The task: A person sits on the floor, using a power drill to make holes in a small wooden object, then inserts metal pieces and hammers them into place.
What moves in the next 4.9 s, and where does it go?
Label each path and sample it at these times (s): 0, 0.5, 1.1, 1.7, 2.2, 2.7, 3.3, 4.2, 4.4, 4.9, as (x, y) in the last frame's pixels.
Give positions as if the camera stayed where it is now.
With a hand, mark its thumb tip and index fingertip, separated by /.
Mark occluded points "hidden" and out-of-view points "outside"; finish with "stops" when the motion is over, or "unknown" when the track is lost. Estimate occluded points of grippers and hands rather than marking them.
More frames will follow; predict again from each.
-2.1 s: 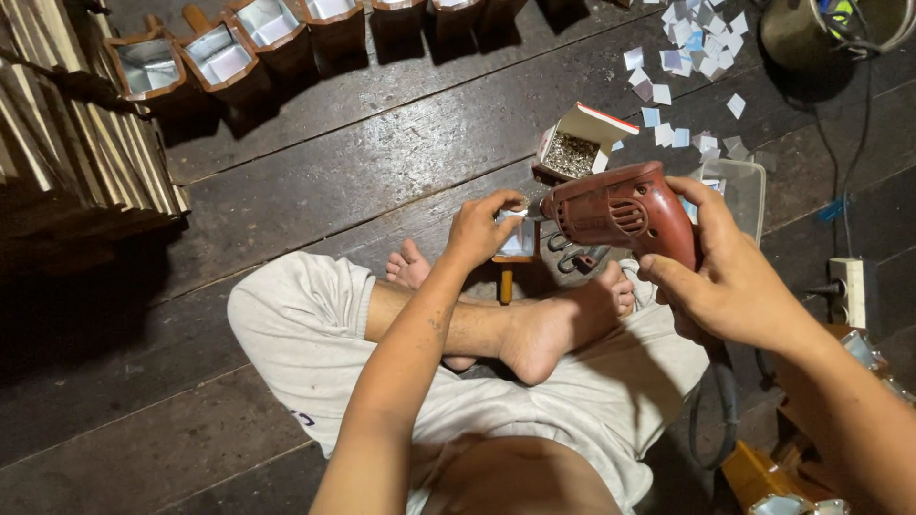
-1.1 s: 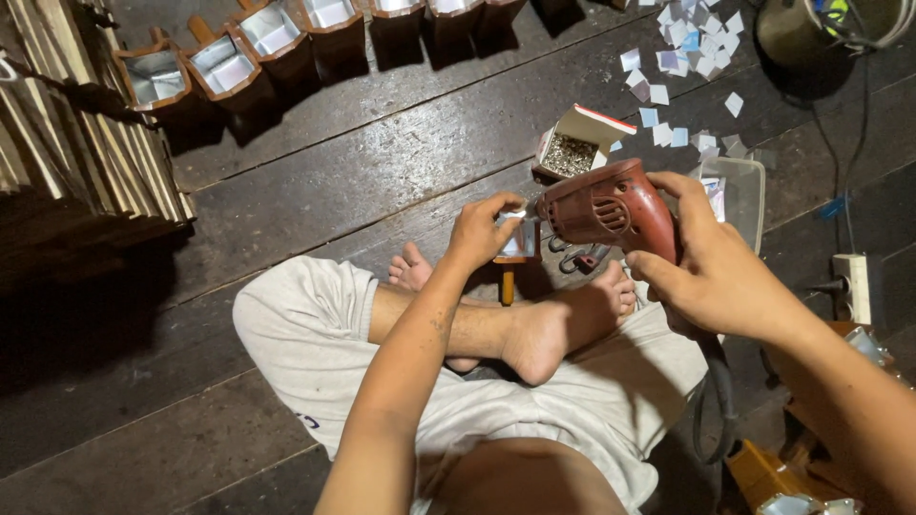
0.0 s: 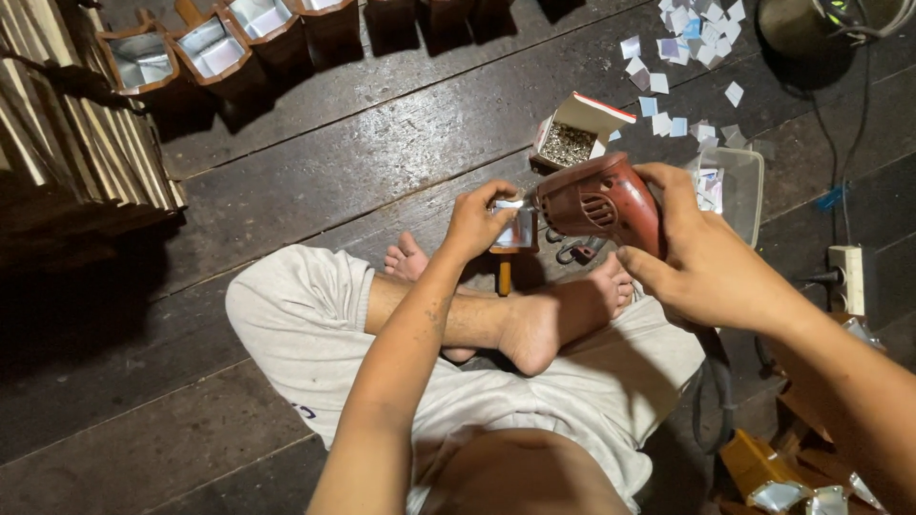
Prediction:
red power drill: (607, 205) (570, 227) (612, 240) (612, 231) (612, 237) (615, 232) (619, 243) (912, 372) outside (732, 427)
right hand: (625, 255)/(637, 175) (617, 255)/(624, 178) (650, 253)/(676, 172) (633, 253)/(655, 178) (631, 254)/(653, 182) (631, 254)/(653, 181) (623, 258)/(643, 186) (769, 307)/(832, 235) (866, 407)/(887, 361) (711, 444)/(689, 433)

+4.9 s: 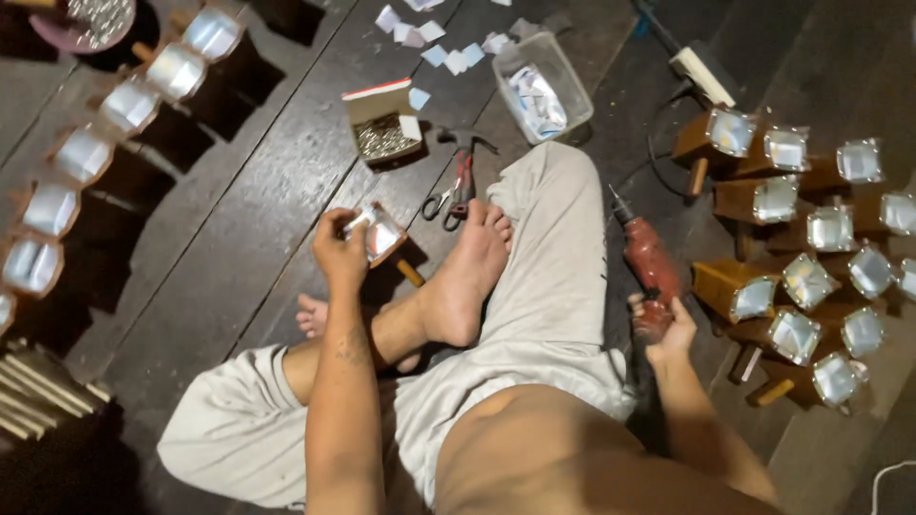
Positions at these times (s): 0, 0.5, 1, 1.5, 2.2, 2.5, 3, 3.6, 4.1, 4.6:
red power drill: (651, 272) (548, 302) stops
red and black claw hammer: (464, 167) (464, 167) (464, 167) (464, 167) (464, 167) (464, 167) (458, 160) (435, 162) (395, 208) (384, 212)
left hand: (366, 222)/(353, 211) (369, 230)/(356, 220) (366, 226)/(353, 217) (365, 226)/(353, 220) (364, 223)/(348, 220) (362, 223)/(349, 222) stops
right hand: (675, 290)/(655, 294) (572, 189)/(577, 172) (375, 139)/(372, 142) (365, 161)/(353, 150) (374, 226)/(370, 207) (373, 227)/(367, 203) (446, 191)/(465, 164) (431, 193)/(435, 148) (410, 246)/(404, 221) (407, 245)/(396, 224)

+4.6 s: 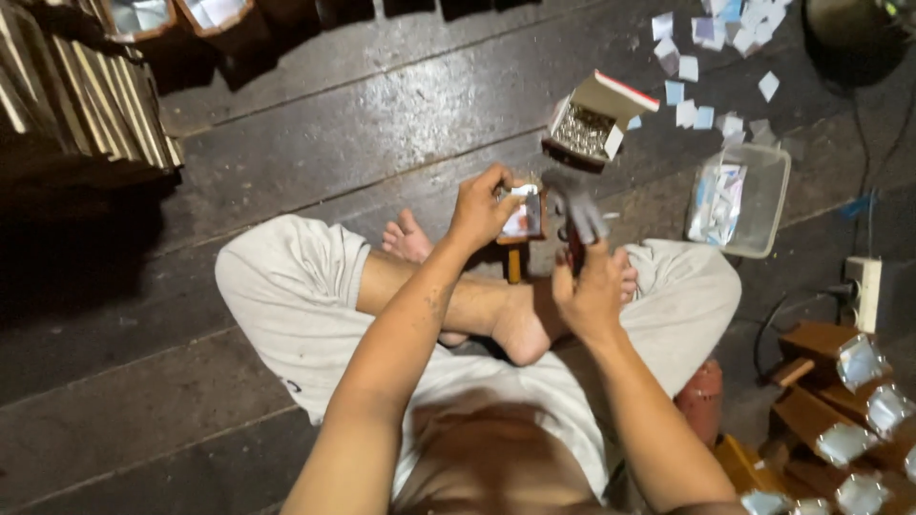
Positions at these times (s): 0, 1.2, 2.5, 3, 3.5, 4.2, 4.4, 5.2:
red and black claw hammer: (578, 222) (554, 211) (669, 193) stops
small wooden box with handle: (521, 216) (524, 217) (536, 211) stops
small nail: hidden hidden hidden (560, 175) (526, 182) (523, 183) (525, 181) hidden
left hand: (520, 205)/(512, 197) (518, 201)/(505, 196) (523, 190)/(515, 187) (525, 188)/(520, 179) (523, 190)/(512, 182) (522, 189)/(508, 187) stops
right hand: (559, 258)/(569, 235) (556, 258)/(558, 211) (585, 137)/(586, 132) (557, 173)/(561, 165) (530, 185)/(528, 180) (524, 186)/(527, 181) (526, 183)/(528, 176) (699, 253)/(719, 253)

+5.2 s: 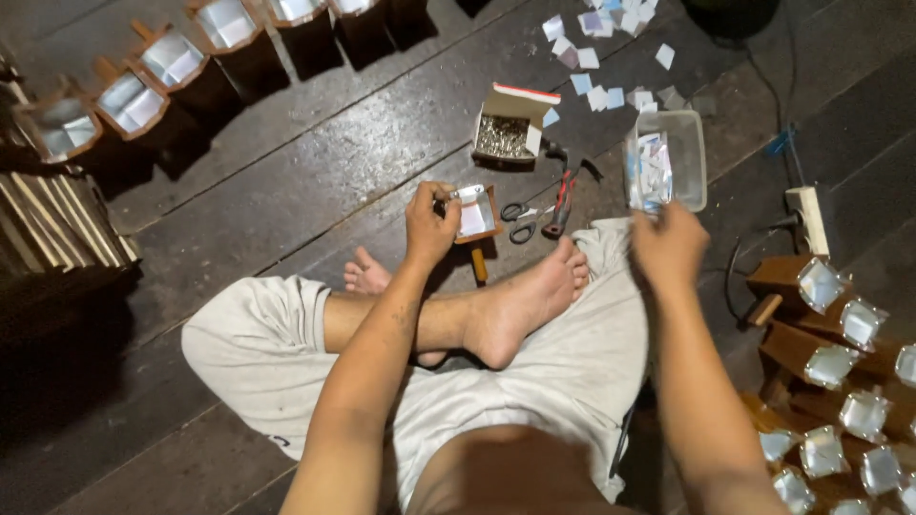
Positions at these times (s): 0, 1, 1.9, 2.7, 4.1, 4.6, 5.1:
red and black claw hammer: (565, 186) (496, 213) (493, 211) (482, 209) (561, 183) stops
small wooden box with handle: (474, 216) (472, 219) (475, 223) (470, 221) (494, 221) (486, 226) (483, 227)
small metal strip: (468, 192) (464, 195) (469, 198) hidden (500, 197) hidden hidden
left hand: (456, 205)/(443, 203) (456, 205)/(444, 206) (457, 205)/(443, 207) (457, 202)/(443, 206) (485, 217)/(477, 192) (475, 205)/(477, 189) (473, 203)/(473, 202)
right hand: (635, 217)/(653, 213) (492, 250)/(497, 225) (490, 243)/(502, 225) (488, 237)/(495, 209) (650, 166)/(651, 158) (676, 155)/(687, 139) (684, 162)/(688, 161)

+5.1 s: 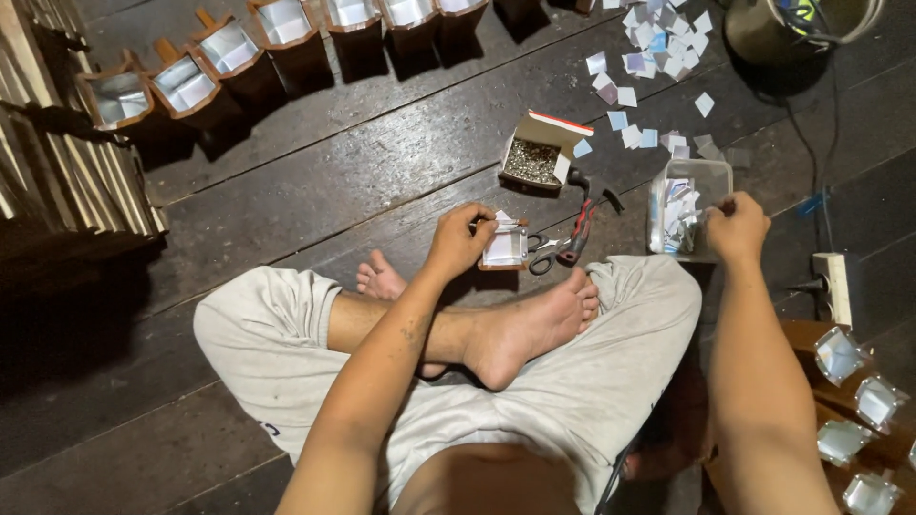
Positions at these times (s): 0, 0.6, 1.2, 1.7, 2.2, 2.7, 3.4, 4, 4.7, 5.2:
red power drill: (676, 441) (676, 441) (676, 441) (676, 441) (676, 441) (676, 441) (676, 441) (676, 441) (766, 433) (558, 271)
small metal strip: (710, 212) (495, 224) (502, 222) (504, 220) (500, 223) stops
left hand: (496, 222)/(496, 221) (493, 231)/(492, 201) (494, 228)/(496, 208) (498, 225)/(504, 203) (495, 228)/(502, 211) (488, 231)/(494, 212) (495, 231)/(499, 209) (492, 232)/(497, 212) (492, 231)/(496, 216) (496, 232)/(492, 220)
right hand: (714, 209)/(719, 209) (514, 231)/(511, 226) (514, 226)/(516, 215) (511, 227)/(517, 204) (504, 231)/(510, 214) (506, 229)/(510, 215) (506, 223)/(516, 203) (706, 404)/(747, 417) (770, 453)/(792, 425) (675, 324)/(721, 239)

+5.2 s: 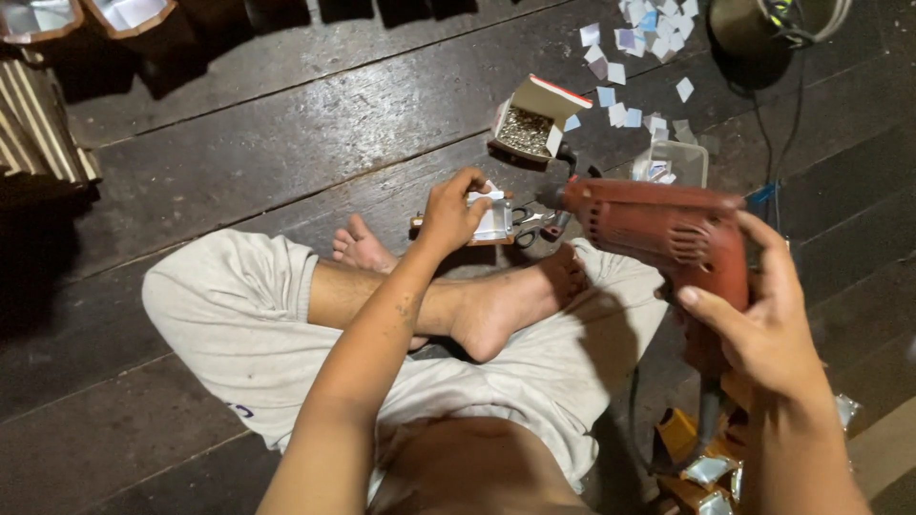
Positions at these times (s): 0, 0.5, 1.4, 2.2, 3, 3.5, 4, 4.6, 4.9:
red power drill: (673, 236) (568, 170) (554, 172) (523, 155) (553, 164) (543, 177) (532, 175) (528, 176) (514, 172)
left hand: (489, 201)/(486, 187) (489, 199)/(481, 187) (488, 198)/(481, 189) (486, 199)/(481, 192) (488, 200)/(477, 191) (471, 205)/(469, 188) stops
right hand: (689, 298)/(735, 216) (627, 238)/(654, 161) (622, 237)/(647, 162) (599, 232)/(617, 154) (626, 238)/(650, 147) (606, 240)/(631, 162) (597, 233)/(619, 159) (595, 233)/(615, 161) (589, 229)/(610, 157)

